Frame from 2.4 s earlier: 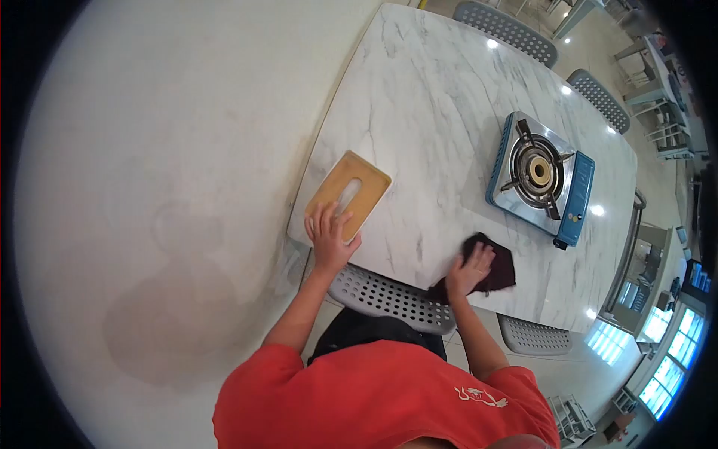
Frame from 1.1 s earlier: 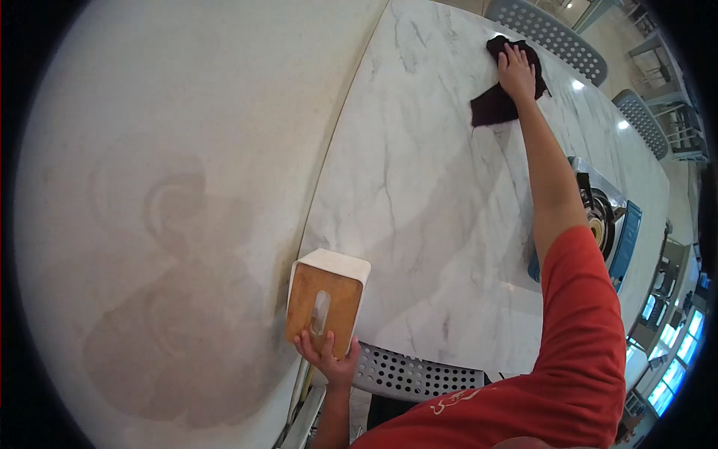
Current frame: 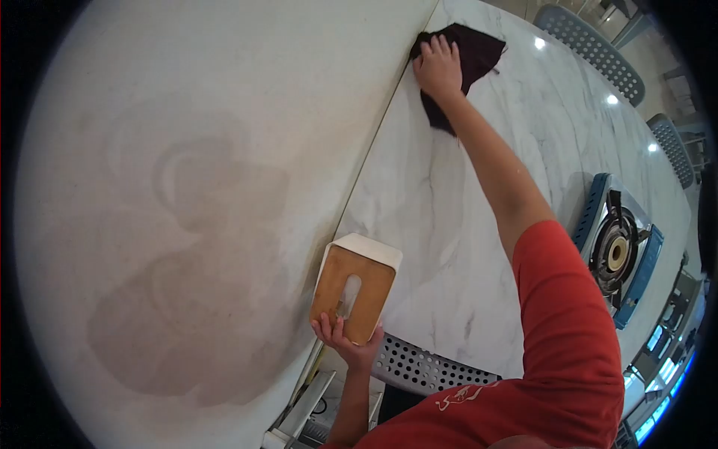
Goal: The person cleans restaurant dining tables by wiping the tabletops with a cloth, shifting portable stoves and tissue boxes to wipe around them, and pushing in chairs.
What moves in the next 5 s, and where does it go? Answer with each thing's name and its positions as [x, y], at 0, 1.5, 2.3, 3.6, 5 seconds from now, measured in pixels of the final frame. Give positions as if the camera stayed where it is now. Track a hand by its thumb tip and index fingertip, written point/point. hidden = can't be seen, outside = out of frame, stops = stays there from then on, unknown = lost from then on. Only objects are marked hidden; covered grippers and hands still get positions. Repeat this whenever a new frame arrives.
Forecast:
dark maroon cleaning cloth: [458, 67] [562, 357] [463, 316] [531, 440] [616, 389]
white tissue box with wooden lid: [355, 290] [425, 122] [426, 102] stops
left hand: [376, 324]/[340, 319] [441, 166]/[403, 112] [324, 404]/[317, 397] [359, 355]/[354, 347] [539, 398]/[530, 395]
right hand: [420, 59]/[427, 44] [548, 350]/[561, 340] [461, 324]/[456, 312] outside/[544, 445] [601, 396]/[618, 390]

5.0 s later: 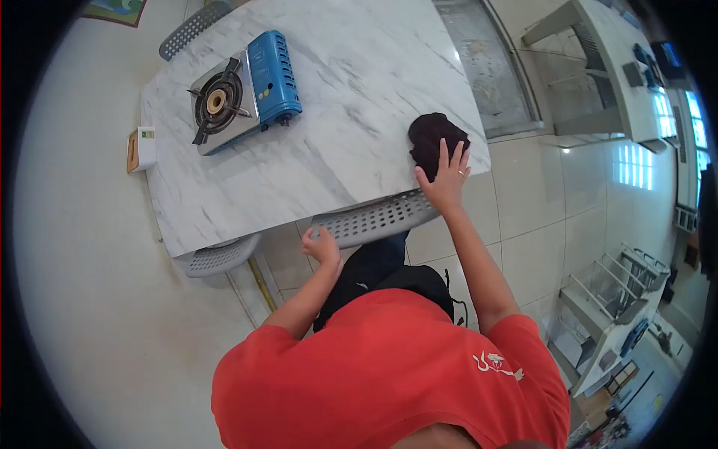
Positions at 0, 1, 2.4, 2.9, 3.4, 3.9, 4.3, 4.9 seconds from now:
dark maroon cleaning cloth: [438, 141] [429, 124] [609, 223] [692, 147] [655, 115] [655, 112] [637, 88] [626, 57]
gray perforated tissue box: hidden hidden [637, 75] [637, 75] [638, 74] [634, 80] [635, 86] [621, 58]
left hand: [322, 229]/[308, 232] [324, 237]/[318, 234] [534, 149]/[529, 154] [629, 97]/[622, 91] [647, 88]/[641, 69] [643, 93]/[638, 68] [640, 98]/[638, 72] [625, 65]/[622, 42]
right hand: [420, 168]/[443, 140] [441, 147]/[423, 133] [617, 224]/[612, 222] [692, 149]/[693, 148] [649, 109]/[655, 107] [652, 107]/[657, 107] [633, 87]/[636, 80] [622, 52]/[626, 52]

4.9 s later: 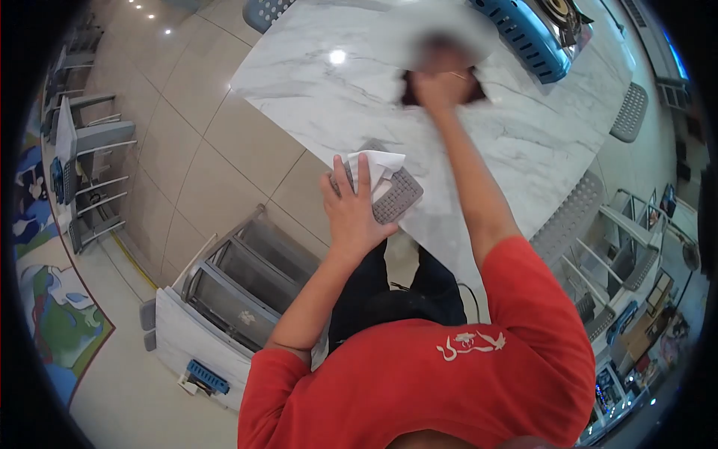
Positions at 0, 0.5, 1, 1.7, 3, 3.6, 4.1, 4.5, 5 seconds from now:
dark maroon cleaning cloth: [442, 76] [540, 218] [366, 109] [496, 206] [649, 210] [614, 94] [618, 35] outside outside
gray perforated tissue box: [383, 186] [390, 118] [467, 117] stops
left hand: [386, 224]/[358, 156] [401, 160]/[373, 85] [462, 156]/[398, 71] [328, 240]/[313, 223] [580, 220]/[571, 206] [575, 209]/[563, 205] [562, 215]/[553, 226] [568, 220]/[561, 234] [573, 218]/[566, 232]
right hand: [423, 75]/[439, 56] [532, 210]/[551, 215] [346, 117]/[357, 86] [480, 209]/[494, 187] [657, 209]/[652, 198] [608, 114]/[610, 88] [615, 43]/[614, 29] outside outside

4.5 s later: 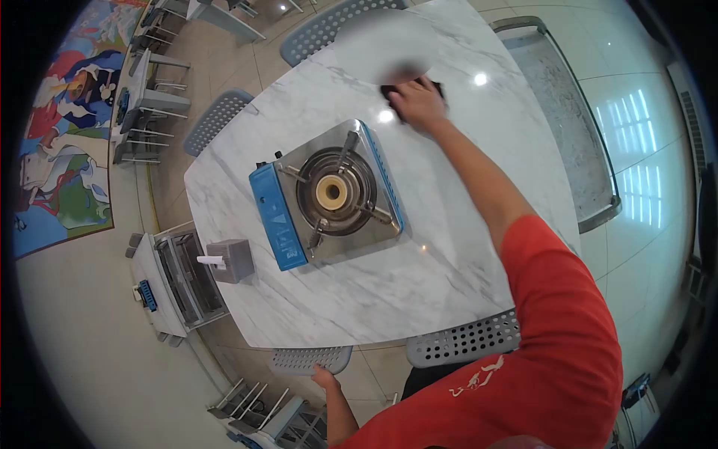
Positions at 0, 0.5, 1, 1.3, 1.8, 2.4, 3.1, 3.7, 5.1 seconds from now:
dark maroon cleaning cloth: [411, 94] [400, 37] [513, 86] [546, 227] [333, 315] [234, 307] [201, 243] [216, 280] [195, 201]
left hand: [315, 364]/[315, 368] [315, 366]/[316, 370] [314, 365]/[316, 366] [314, 363]/[317, 365] [319, 388]/[317, 381] [294, 401]/[298, 402] [224, 341]/[226, 341] [197, 290]/[199, 288] [169, 175]/[172, 172]
right hand: [395, 96]/[394, 77] [387, 43]/[388, 27] [509, 89]/[517, 71] [531, 227]/[553, 210] [321, 319]/[323, 302] [235, 312]/[224, 300] [203, 249]/[193, 237] [217, 288]/[210, 273] [195, 205]/[191, 193]

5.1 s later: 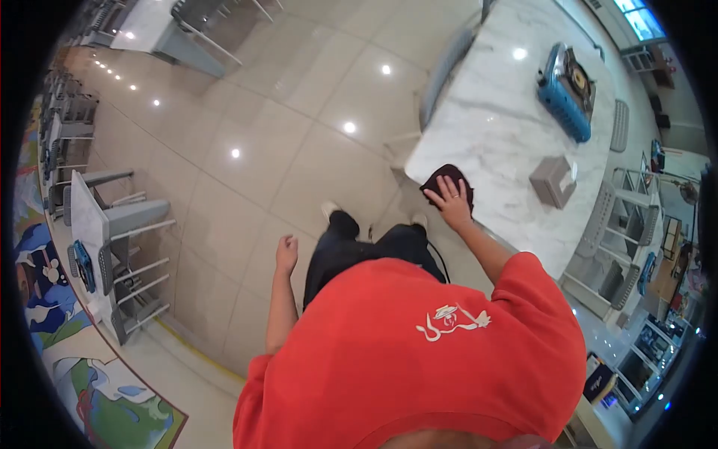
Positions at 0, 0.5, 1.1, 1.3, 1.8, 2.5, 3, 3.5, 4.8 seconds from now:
dark maroon cleaning cloth: [448, 189] [358, 126] outside outside outside outside [153, 14] [163, 8] [122, 42]
left hand: [295, 240]/[290, 236] [263, 241]/[262, 246] [209, 124]/[210, 129] [194, 120]/[196, 125] [153, 31]/[151, 32] [138, 59]/[132, 68] [142, 55]/[147, 59] stops
right hand: [438, 202]/[426, 190] [372, 110]/[367, 104] outside outside outside outside [149, 24]/[146, 21] [167, 13]/[158, 14] [121, 50]/[118, 49]

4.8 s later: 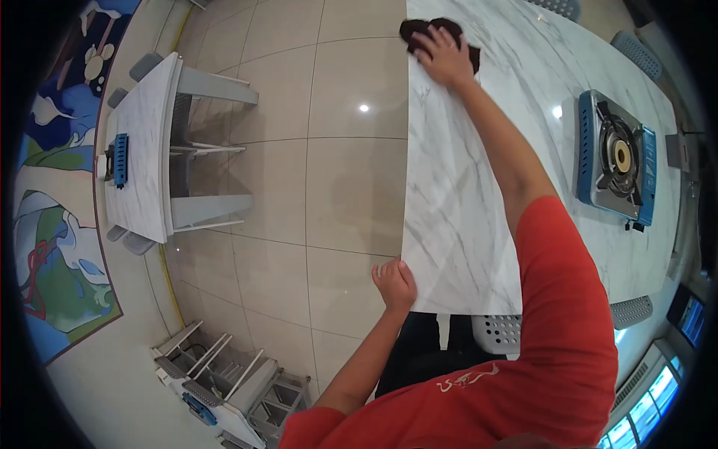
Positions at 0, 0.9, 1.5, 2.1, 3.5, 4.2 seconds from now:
dark maroon cleaning cloth: [440, 44] outside [423, 82] [550, 231] [521, 256] [630, 258]
left hand: [402, 264]/[401, 258] [400, 268]/[399, 265] [400, 266]/[401, 265] [400, 264]/[400, 269] [399, 266]/[391, 257] [488, 297]/[481, 286]
right hand: [417, 58]/[417, 38] [450, 6]/outside [414, 107]/[404, 85] [528, 232]/[547, 217] [508, 279]/[506, 262] [619, 261]/[630, 249]

